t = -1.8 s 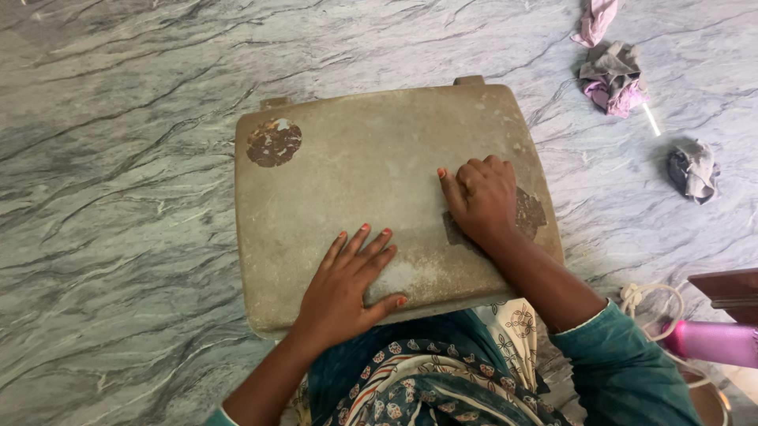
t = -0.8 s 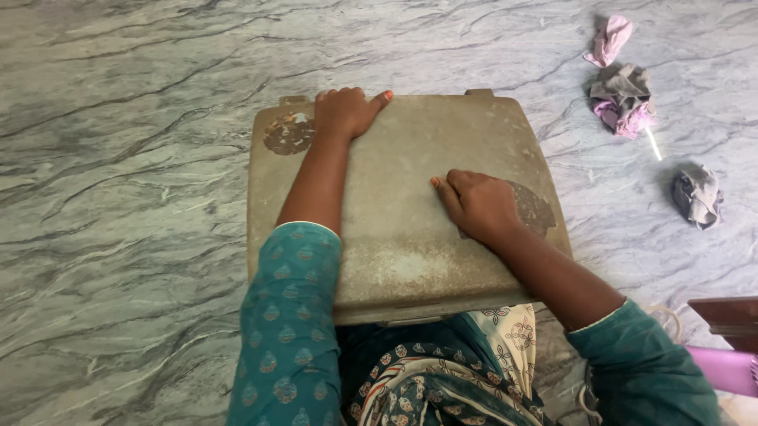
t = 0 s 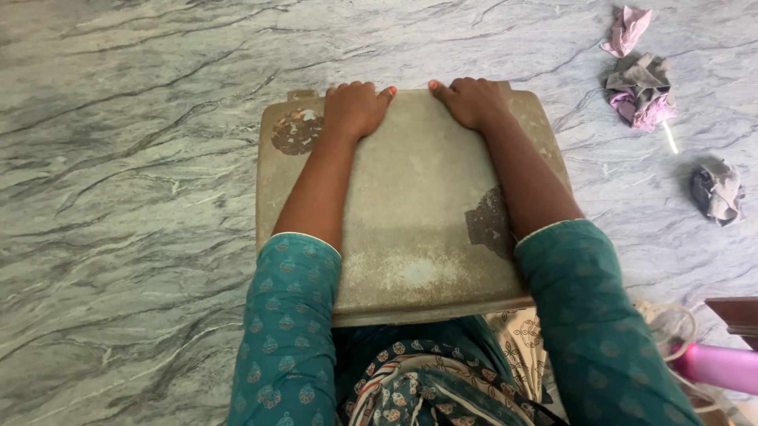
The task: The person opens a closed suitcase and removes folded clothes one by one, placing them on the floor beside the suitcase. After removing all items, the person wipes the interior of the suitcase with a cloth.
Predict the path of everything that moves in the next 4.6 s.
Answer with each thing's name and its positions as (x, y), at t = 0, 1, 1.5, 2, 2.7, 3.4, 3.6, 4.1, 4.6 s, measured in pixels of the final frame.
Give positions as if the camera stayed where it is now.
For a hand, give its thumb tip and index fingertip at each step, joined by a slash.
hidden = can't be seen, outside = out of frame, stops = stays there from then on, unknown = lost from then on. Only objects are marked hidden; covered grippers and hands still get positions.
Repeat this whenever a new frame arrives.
grey hard-shell suitcase: (415, 204) (415, 204) (415, 204) (415, 204) (385, 233) (485, 244) (471, 237) (436, 210) (439, 211)
left hand: (392, 88)/(371, 98) (389, 86)/(362, 89) (343, 71)/(348, 70) (367, 73)/(359, 83) (389, 102)/(370, 101) (446, 188)/(428, 144) (437, 179)/(418, 131) (416, 141)/(390, 97) (408, 134)/(382, 98)
right hand: (433, 83)/(454, 102) (451, 75)/(463, 89) (490, 79)/(484, 71) (486, 80)/(480, 71) (477, 133)/(480, 123) (517, 135)/(524, 126) (517, 134)/(525, 124) (487, 113)/(497, 94) (480, 109)/(488, 88)

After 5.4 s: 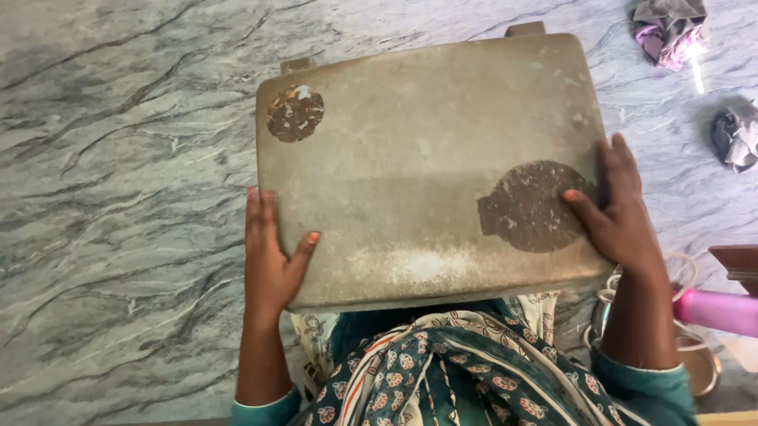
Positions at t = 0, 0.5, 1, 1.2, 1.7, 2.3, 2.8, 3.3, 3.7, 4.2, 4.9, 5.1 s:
grey hard-shell suitcase: (436, 178) (444, 184) (444, 190) (439, 195) (437, 191) (449, 188) (438, 192) (446, 194) (443, 196) (456, 216) (440, 177) (434, 172)
left hand: (317, 232)/(266, 187) (315, 236)/(276, 190) (313, 237)/(272, 189) (316, 224)/(277, 188) (271, 248)/(264, 186) (236, 249)/(249, 173) (317, 250)/(287, 202) (290, 251)/(274, 187) (267, 233)/(256, 174) (154, 278)/(181, 112) outside outside
right hand: (569, 193)/(600, 141) (602, 203)/(618, 165) (612, 222)/(626, 176) (595, 214)/(608, 176) (660, 214)/(612, 166) (735, 211)/(654, 153) (652, 215)/(621, 169) (694, 224)/(637, 172) (725, 194)/(636, 160) outside/(749, 66) outside (578, 3)/(573, 14)

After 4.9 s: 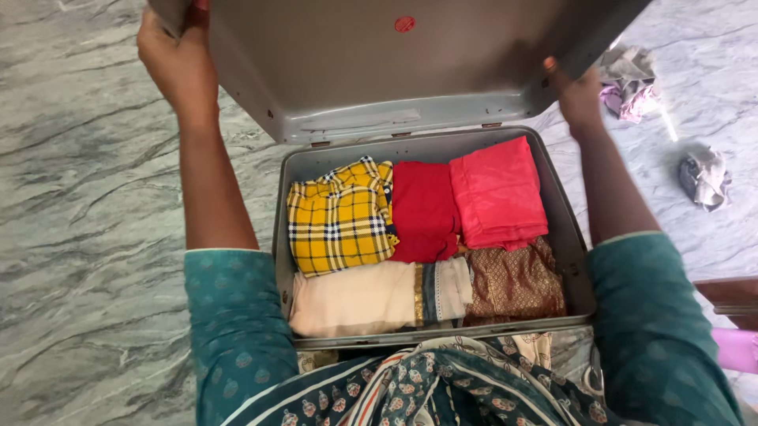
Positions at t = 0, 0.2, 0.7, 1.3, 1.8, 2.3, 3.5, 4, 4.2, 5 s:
grey hard-shell suitcase: (426, 213) (421, 210) (416, 207) (418, 205) (417, 208) (414, 212) (416, 187) (421, 181) (414, 185) (414, 185)
left hand: outside (207, 4)/(188, 11) (286, 123)/(280, 129) (333, 113)/(319, 112) (397, 153)/(378, 117) (390, 147)/(378, 124) (385, 126)/(377, 99) (391, 131)/(382, 110) (392, 164)/(384, 147) (405, 208)/(397, 178)
right hand: (548, 61)/(555, 58) (526, 71)/(525, 80) (513, 81)/(525, 97) (508, 88)/(520, 93) (414, 155)/(422, 111) (420, 165)/(425, 123) (430, 118)/(445, 93) (435, 123)/(448, 105) (445, 140)/(450, 114) (436, 200)/(438, 176)

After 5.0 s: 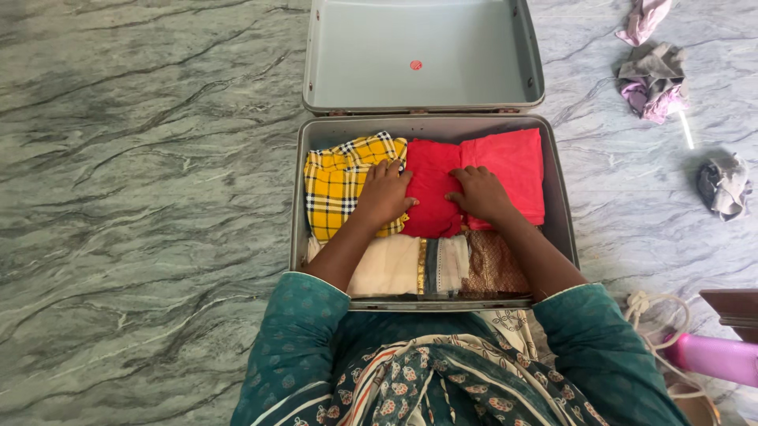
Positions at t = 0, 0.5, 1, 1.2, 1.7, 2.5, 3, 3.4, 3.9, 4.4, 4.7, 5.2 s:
dark red garment: (432, 187) (432, 187) (437, 184) (438, 181) (431, 162) (395, 156) (348, 150) (347, 152) (457, 150) (451, 170) (430, 144) (218, 115)
left hand: (416, 203)/(410, 171) (427, 225)/(421, 195) (422, 205)/(427, 199) (422, 185)/(422, 184) (376, 132)/(378, 119) (364, 151)/(358, 123) (414, 207)/(420, 179) (421, 169)/(416, 149) (416, 211)/(414, 146) (429, 201)/(431, 161) (382, 158)/(385, 132) (291, 125)/(242, 116)
right hand: (448, 196)/(453, 171) (453, 197)/(443, 176) (455, 177)/(459, 161) (453, 170)/(453, 158) (459, 181)/(454, 160) (447, 202)/(456, 182) (444, 221)/(435, 175) (466, 167)/(459, 164) (602, 110)/(592, 102) (521, 158)/(489, 145) (501, 133)/(482, 130) (453, 166)/(445, 162)

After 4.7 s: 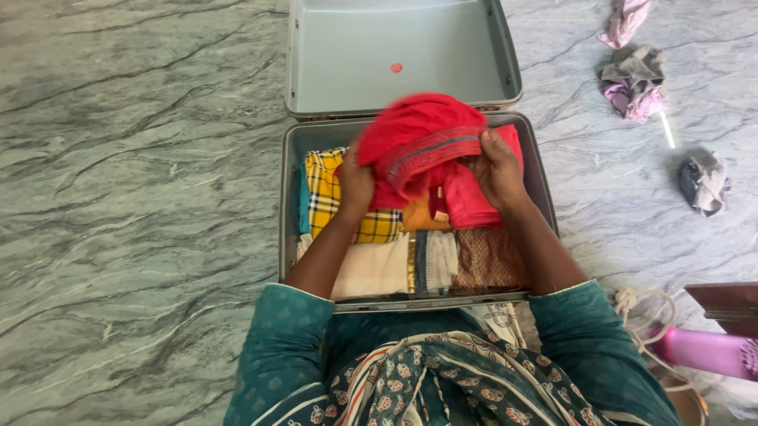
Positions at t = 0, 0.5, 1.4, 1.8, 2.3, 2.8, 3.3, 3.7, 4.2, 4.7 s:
dark red garment: (417, 144) (202, 117) (238, 204) stops
coral pink cloth: (474, 195) (474, 195) (473, 169) (429, 152) (399, 154) (397, 146) (403, 182) (399, 193) (396, 186) (387, 177)
left hand: (369, 158)/(372, 133) (276, 127)/(226, 118) (406, 185)/(402, 161) (417, 187)/(400, 140) (416, 212)/(403, 151) (381, 165)/(386, 146) (334, 134)/(362, 129) (383, 162)/(373, 146) (413, 205)/(411, 203) (383, 158)/(366, 130)
right hand: (486, 133)/(467, 130) (440, 165)/(432, 161) (483, 169)/(489, 150) (460, 154)/(463, 133) (423, 191)/(430, 158) (431, 172)/(432, 143) (459, 159)/(487, 114) (463, 161)/(471, 128) (461, 158)/(469, 131) (433, 181)/(435, 157)

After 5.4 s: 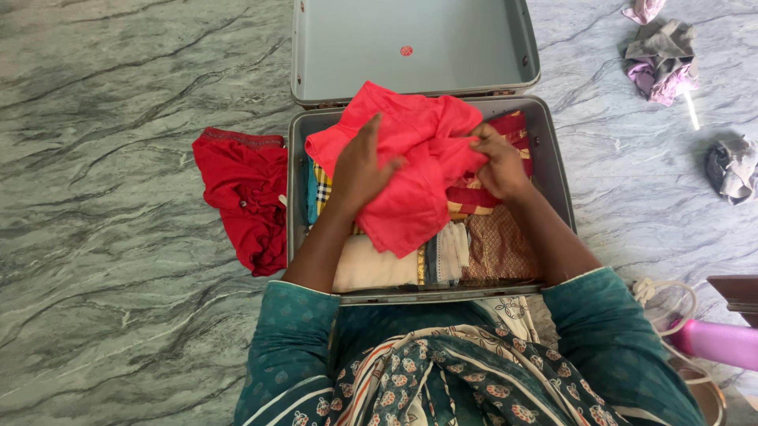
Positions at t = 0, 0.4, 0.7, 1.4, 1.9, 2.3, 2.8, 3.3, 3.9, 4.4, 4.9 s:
coral pink cloth: (403, 163) (434, 173) (378, 106) (228, 213) stops
yellow plaid garment: (323, 187) (323, 187) (323, 187) (351, 186) (364, 178) (388, 148) (400, 177) (424, 175) (376, 178) (376, 184) (383, 188)
left hand: (401, 164)/(379, 119) (430, 195)/(432, 152) (351, 152)/(364, 109) (407, 189)/(375, 160) (387, 160)/(384, 147) (345, 140)/(347, 119) (395, 185)/(360, 177) (377, 174)/(385, 163) (386, 186)/(381, 160) (341, 161)/(336, 150) (349, 172)/(366, 153)
right hand: (473, 142)/(470, 138) (482, 139)/(475, 138) (486, 128)/(474, 131) (442, 160)/(440, 163) (437, 168)/(441, 156) (446, 165)/(446, 132) (419, 195)/(428, 199) (451, 182)/(446, 175) (464, 146)/(468, 133) (449, 187)/(446, 173) (509, 136)/(503, 129)

